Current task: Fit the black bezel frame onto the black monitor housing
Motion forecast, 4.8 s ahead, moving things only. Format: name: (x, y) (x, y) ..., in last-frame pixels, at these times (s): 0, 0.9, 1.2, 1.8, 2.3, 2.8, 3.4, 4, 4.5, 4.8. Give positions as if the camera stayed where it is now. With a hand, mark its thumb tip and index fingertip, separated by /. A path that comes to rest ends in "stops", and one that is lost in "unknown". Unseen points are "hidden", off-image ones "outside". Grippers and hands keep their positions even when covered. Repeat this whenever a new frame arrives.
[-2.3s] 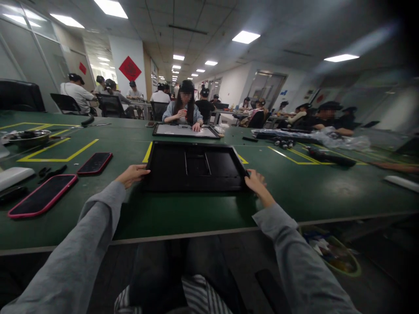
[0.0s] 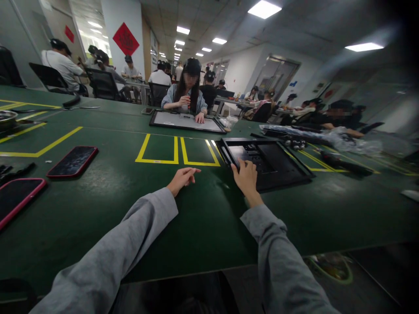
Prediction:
black bezel frame: (261, 161) (246, 167) (219, 170) (197, 167) (193, 166) (193, 154) (188, 165) (187, 168) stops
black monitor housing: (263, 163) (249, 170) (223, 172) (202, 169) (193, 168) (191, 167) stops
left hand: (198, 169)/(201, 173) (192, 167)/(191, 164) (169, 165)/(174, 165) (145, 162)/(145, 164) (147, 166)/(143, 159) (136, 157)/(135, 147) (134, 163)/(134, 157) (134, 165)/(134, 158) stops
right hand: (233, 166)/(238, 161) (201, 174)/(201, 161) (162, 179)/(169, 162) (222, 165)/(221, 156) (248, 172)/(253, 167) (252, 169)/(253, 160) (246, 172)/(246, 165) stops

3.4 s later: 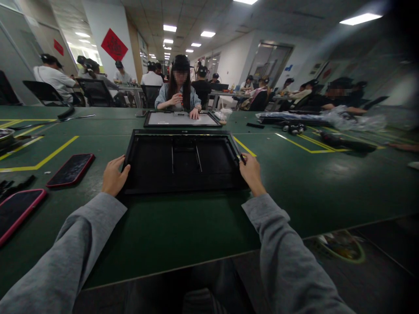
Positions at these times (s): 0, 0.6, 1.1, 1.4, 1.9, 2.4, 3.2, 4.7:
black bezel frame: (183, 160) (182, 163) (183, 163) (185, 164) (183, 163) (181, 163) (174, 159) (175, 159)
black monitor housing: (184, 163) (183, 164) (184, 164) (184, 165) (183, 164) (181, 164) (174, 159) (175, 160)
left hand: (129, 165)/(129, 159) (129, 166)/(129, 160) (129, 167)/(128, 161) (130, 167)/(126, 161) (129, 164)/(127, 159) (128, 163)/(125, 159) (122, 164)/(120, 160) (123, 165)/(119, 159)
right hand: (242, 161)/(242, 154) (241, 162)/(240, 155) (241, 163)/(240, 156) (241, 163)/(241, 156) (239, 161)/(238, 155) (237, 162)/(235, 154) (229, 163)/(229, 153) (230, 162)/(231, 153)

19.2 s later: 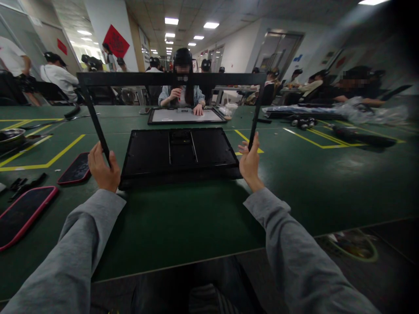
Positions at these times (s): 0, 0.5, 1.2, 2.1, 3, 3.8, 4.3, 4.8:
black bezel frame: (177, 127) (178, 135) (179, 155) (179, 155) (179, 156) (179, 155) (202, 155) (254, 151)
black monitor housing: (181, 154) (181, 154) (179, 156) (179, 156) (179, 157) (180, 156) (204, 157) (256, 153)
left hand: (114, 155)/(103, 142) (119, 155)/(113, 143) (126, 162)/(123, 156) (127, 162)/(122, 156) (127, 163)/(122, 156) (127, 162)/(122, 156) (152, 160)/(147, 155) (211, 159)/(206, 150)
right hand: (245, 147)/(258, 131) (244, 149)/(252, 134) (235, 159)/(234, 150) (235, 157)/(235, 151) (234, 159)/(235, 150) (235, 160)/(235, 150) (244, 154)/(244, 145) (235, 153)/(229, 147)

